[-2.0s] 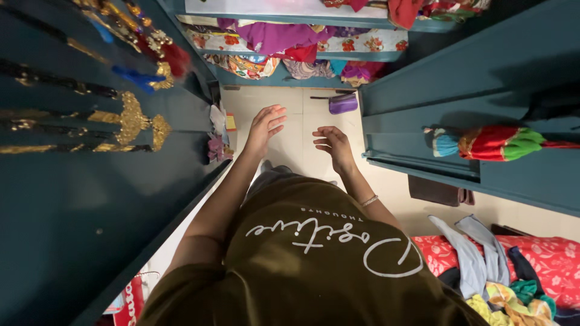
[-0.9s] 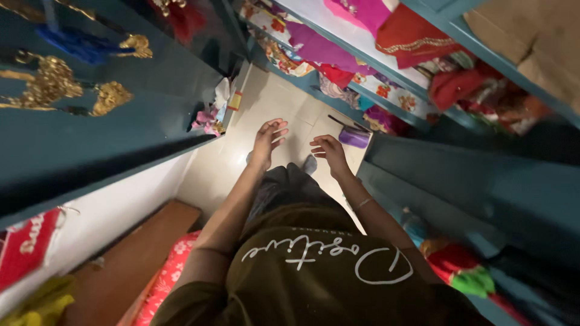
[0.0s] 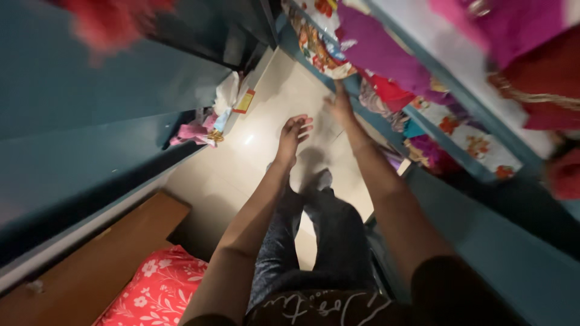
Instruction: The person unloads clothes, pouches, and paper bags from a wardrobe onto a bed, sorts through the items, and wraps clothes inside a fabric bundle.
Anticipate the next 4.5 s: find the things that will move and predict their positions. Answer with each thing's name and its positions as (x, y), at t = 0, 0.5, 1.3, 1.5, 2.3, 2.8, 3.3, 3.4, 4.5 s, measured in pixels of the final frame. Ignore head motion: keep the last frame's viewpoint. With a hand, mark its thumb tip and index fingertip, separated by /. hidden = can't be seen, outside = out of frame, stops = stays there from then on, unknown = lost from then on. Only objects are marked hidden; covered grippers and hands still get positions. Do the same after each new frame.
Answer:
multicoloured patterned fabric bundle: (322, 53) (325, 59) (320, 78) (316, 78) (316, 91) (311, 95) (311, 96) (311, 99) (288, 203)
left hand: (300, 121)/(306, 119) (287, 130)/(292, 129) (322, 111)/(311, 110) (312, 119)/(306, 121) (286, 121)/(286, 122) (263, 135)/(262, 135) (269, 144)/(269, 144) (270, 148)/(270, 147) (261, 241)/(254, 239)
right hand: (319, 95)/(334, 71) (323, 74)/(333, 79) (314, 129)/(321, 126) (309, 127)/(311, 134) (331, 98)/(335, 99) (318, 130)/(317, 136) (323, 135)/(321, 142) (325, 141)/(323, 150) (307, 214)/(310, 216)

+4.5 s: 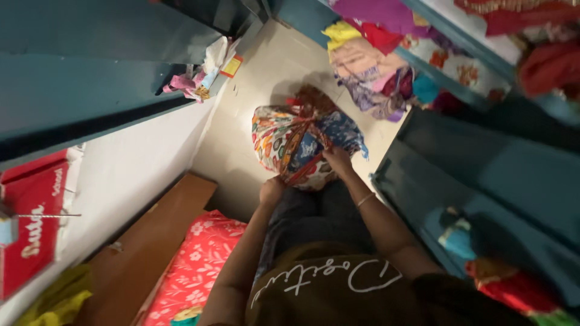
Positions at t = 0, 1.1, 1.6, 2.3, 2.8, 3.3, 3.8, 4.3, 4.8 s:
multicoloured patterned fabric bundle: (304, 143) (369, 247) (355, 314) outside outside outside outside outside outside
left hand: (286, 179)/(279, 179) (385, 283)/(378, 272) outside outside outside outside outside outside outside
right hand: (321, 149)/(324, 151) (338, 325)/(332, 324) outside outside outside outside outside outside outside

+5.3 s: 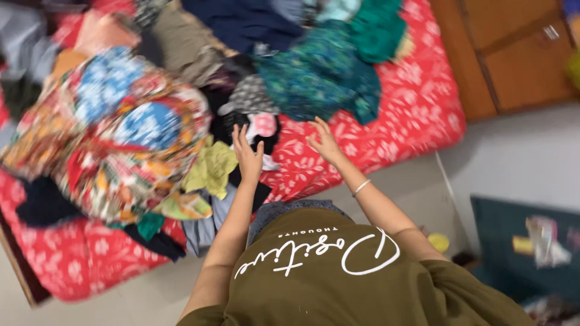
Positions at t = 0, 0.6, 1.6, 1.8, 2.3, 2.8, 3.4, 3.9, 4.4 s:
bright pink cloth: (470, 287) (470, 287) (470, 287) (470, 287) (470, 287) (470, 287) hidden hidden (454, 283)
left hand: (263, 143)/(244, 126) (417, 162)/(421, 146) (531, 235)/(538, 235) (539, 247)/(545, 248) (549, 272)/(556, 274) (539, 279)/(544, 281) (469, 255)/(471, 253) unknown
right hand: (307, 140)/(309, 123) (448, 172)/(454, 167) (484, 277)/(480, 276) (492, 286)/(487, 285) (505, 294)/(500, 293) (495, 295)/(491, 295) (459, 281)/(456, 282) unknown

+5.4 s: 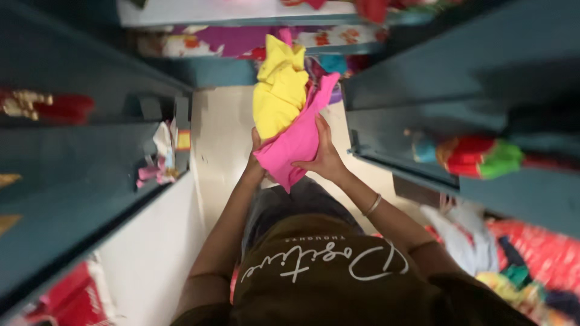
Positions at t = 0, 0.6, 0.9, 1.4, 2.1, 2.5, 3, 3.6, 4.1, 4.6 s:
yellow and peach clothes: (279, 91) (369, 146) (430, 249) outside outside outside outside hidden hidden hidden
bright pink cloth: (295, 145) (359, 213) (392, 293) outside outside stops
left hand: (271, 135)/(280, 124) (314, 183)/(323, 178) (373, 256)/(379, 252) outside/(411, 324) outside outside outside (424, 284)/(433, 262) (344, 200)/(343, 176) (306, 153)/(300, 132)
right hand: (293, 166)/(320, 113) (339, 248)/(388, 235) (366, 316)/outside outside outside outside outside (440, 316)/outside (369, 239)/(407, 233) (343, 186)/(371, 167)

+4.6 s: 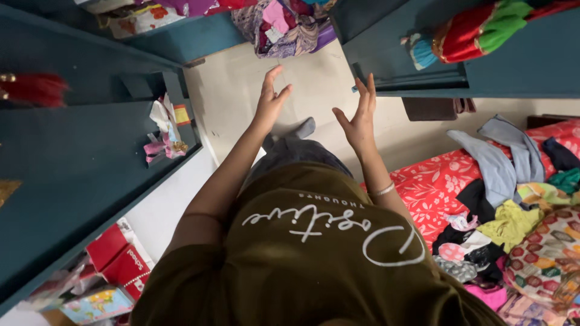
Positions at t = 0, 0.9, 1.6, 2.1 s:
purple paisley bundle of clothes: (279, 25) (279, 25) (279, 25) (279, 41)
left hand: (292, 89)/(281, 69) (291, 34)/(288, 13) (278, 19)/outside (280, 27)/(273, 22)
right hand: (335, 111)/(358, 82) (309, 62)/(338, 35) (292, 48)/(308, 32) (288, 51)/(294, 47)

